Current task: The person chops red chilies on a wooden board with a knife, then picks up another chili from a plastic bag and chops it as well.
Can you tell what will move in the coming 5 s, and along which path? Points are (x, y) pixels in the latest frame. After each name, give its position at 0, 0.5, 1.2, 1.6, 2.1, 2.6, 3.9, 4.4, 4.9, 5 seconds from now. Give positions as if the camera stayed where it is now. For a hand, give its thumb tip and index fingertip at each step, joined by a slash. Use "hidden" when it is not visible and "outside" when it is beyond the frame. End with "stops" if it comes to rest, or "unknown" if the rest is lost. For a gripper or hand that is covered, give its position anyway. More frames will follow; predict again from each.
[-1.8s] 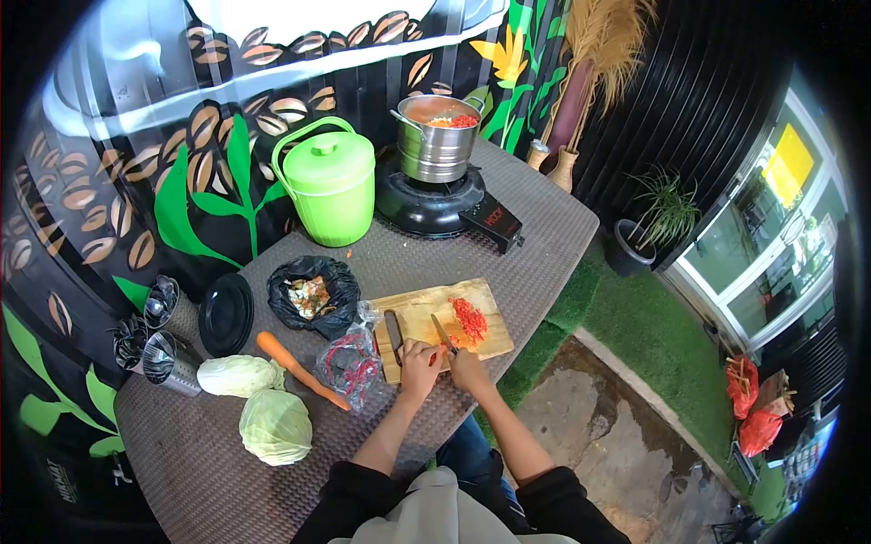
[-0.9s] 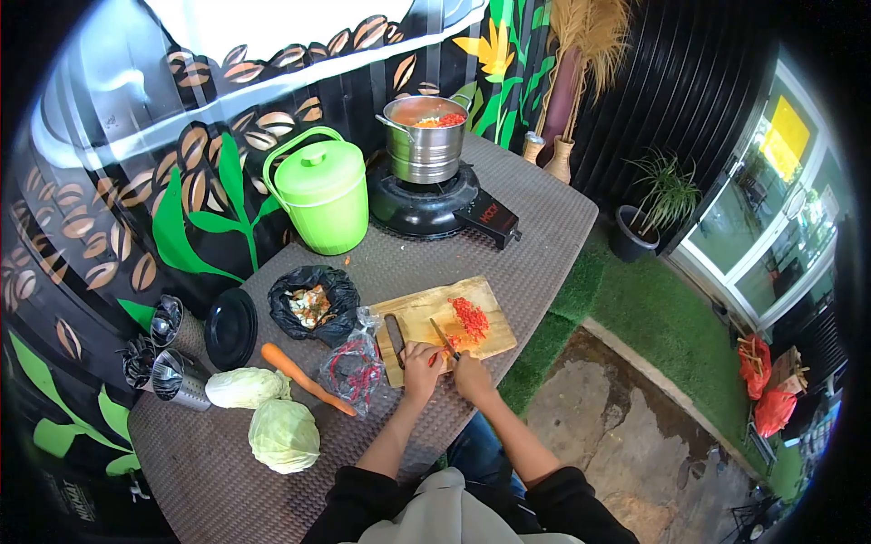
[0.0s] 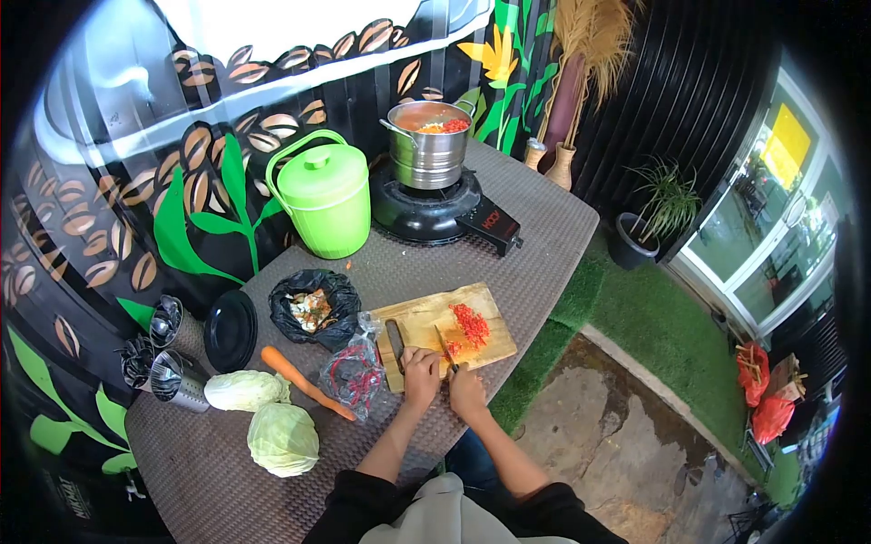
kitchen knife with black handle: (446, 348) (442, 343) (443, 346) (442, 346) (440, 344) (440, 342) (439, 342) (440, 345) (453, 340) (466, 341)
right hand: (449, 370)/(463, 373) (445, 364)/(458, 368) (447, 366)/(460, 370) (448, 367)/(461, 370) (444, 364)/(458, 367) (446, 363)/(459, 368) (447, 362)/(460, 365) (447, 365)/(461, 367) (455, 363)/(464, 371) (466, 365)/(471, 372)

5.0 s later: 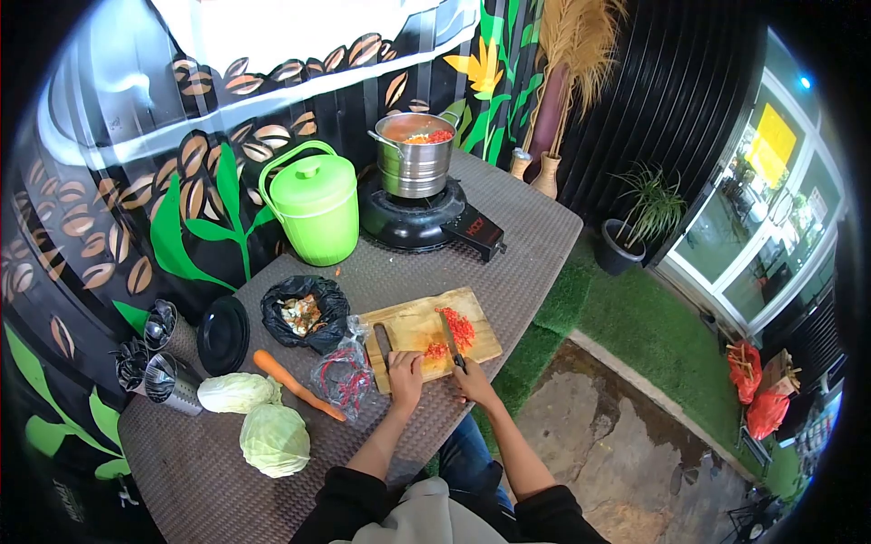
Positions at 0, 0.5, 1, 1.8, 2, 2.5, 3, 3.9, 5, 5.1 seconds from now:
kitchen knife with black handle: (452, 341) (450, 346) (444, 348) (439, 347) stops

